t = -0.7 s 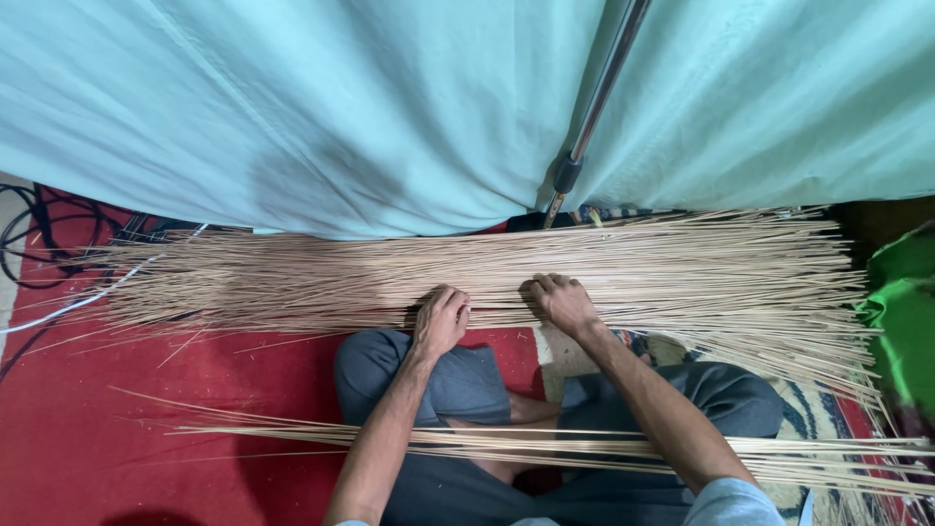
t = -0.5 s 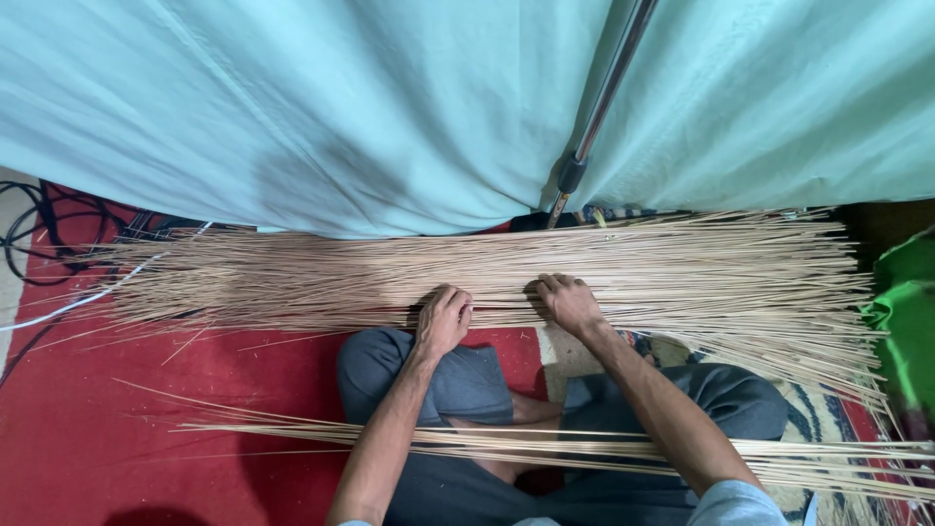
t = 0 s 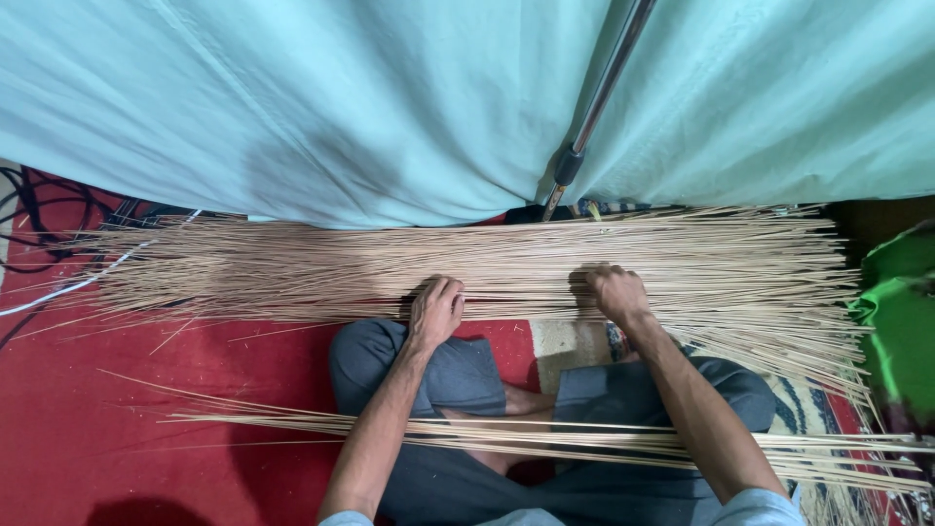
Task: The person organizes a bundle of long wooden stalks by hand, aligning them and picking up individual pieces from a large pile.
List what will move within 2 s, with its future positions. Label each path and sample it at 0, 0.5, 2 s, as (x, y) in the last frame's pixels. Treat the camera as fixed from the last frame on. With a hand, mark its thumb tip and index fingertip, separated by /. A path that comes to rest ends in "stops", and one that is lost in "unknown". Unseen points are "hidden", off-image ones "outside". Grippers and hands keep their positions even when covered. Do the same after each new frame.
single thin wooden stalk: hidden (521, 299) (495, 320)
left hand: (459, 296)/(462, 291) (451, 291)/(456, 284) (295, 329)/(309, 321)
right hand: (602, 285)/(592, 278) (608, 288)/(603, 284) (613, 330)/(615, 307)

